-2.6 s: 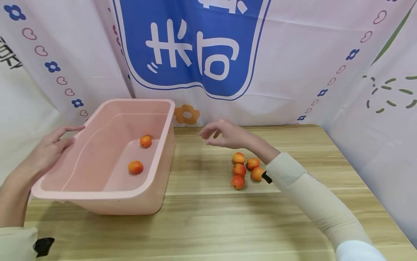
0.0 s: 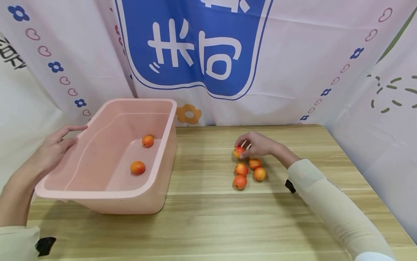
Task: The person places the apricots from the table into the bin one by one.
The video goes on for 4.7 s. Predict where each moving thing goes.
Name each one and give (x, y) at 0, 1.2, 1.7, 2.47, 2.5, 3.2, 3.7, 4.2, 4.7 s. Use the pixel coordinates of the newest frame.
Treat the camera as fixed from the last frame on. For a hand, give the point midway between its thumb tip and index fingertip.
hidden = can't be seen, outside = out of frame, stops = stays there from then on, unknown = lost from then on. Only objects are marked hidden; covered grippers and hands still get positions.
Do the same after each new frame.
yellow-red apricot: (239, 152) (219, 131) (206, 125) (173, 109) (173, 108) (149, 112) (136, 118) (128, 121) (120, 126)
right hand: (232, 153) (212, 132) (198, 125) (166, 108) (165, 108) (142, 111) (129, 119) (121, 123) (113, 127)

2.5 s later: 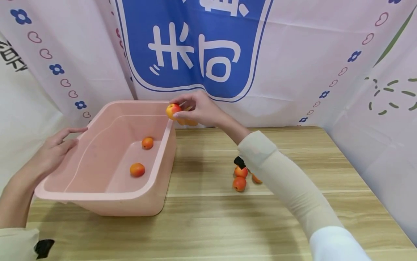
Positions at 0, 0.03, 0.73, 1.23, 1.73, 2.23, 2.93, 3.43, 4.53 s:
yellow-red apricot: (173, 111) (173, 110) (150, 113) (136, 120) (128, 123) (120, 128) (119, 131) (127, 134) (133, 147)
right hand: (166, 110) (165, 110) (142, 113) (129, 121) (121, 125) (114, 129) (112, 131) (121, 134) (123, 130)

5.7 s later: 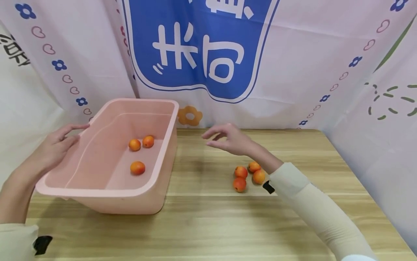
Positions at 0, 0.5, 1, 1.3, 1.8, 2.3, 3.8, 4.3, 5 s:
red-orange apricot: (241, 172) (241, 172) (241, 173) (241, 172) (241, 172) (239, 168) (220, 136) (207, 129) (182, 118)
right hand: (199, 142) (226, 159) (232, 168) (232, 169) (232, 170) (230, 165) (212, 137) (199, 130) (175, 118)

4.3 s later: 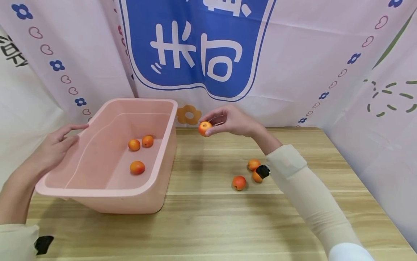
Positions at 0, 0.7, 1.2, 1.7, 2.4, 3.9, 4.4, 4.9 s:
red-orange apricot: (205, 128) (181, 117) (155, 117) (139, 121) (123, 128) (128, 137) (144, 150) (144, 150)
right hand: (198, 129) (173, 118) (146, 116) (130, 121) (113, 131) (120, 139) (119, 137) (121, 135)

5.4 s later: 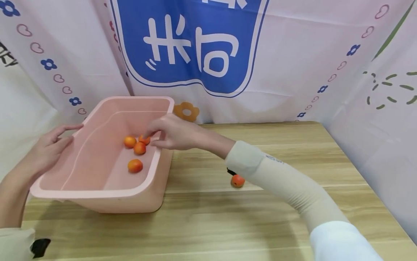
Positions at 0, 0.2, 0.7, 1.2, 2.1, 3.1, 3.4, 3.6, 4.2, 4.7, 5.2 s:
yellow-orange apricot: (253, 161) (253, 161) (253, 161) (253, 161) (252, 161) (248, 153) (246, 150) (243, 148) (232, 147) (225, 139) (212, 135)
right hand: (142, 141) (151, 143) (190, 147) (228, 155) (245, 160) (240, 153) (238, 150) (236, 149) (225, 147) (218, 139) (206, 136)

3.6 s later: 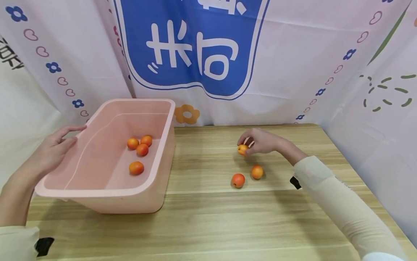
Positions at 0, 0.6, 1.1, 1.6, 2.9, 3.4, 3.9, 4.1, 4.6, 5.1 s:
yellow-orange apricot: (243, 149) (232, 148) (225, 140) (213, 136) (164, 126) (143, 126) (128, 129) (125, 128) (117, 129) (113, 130)
right hand: (236, 150) (225, 148) (218, 140) (207, 137) (158, 125) (137, 125) (121, 129) (117, 130) (108, 129) (105, 130)

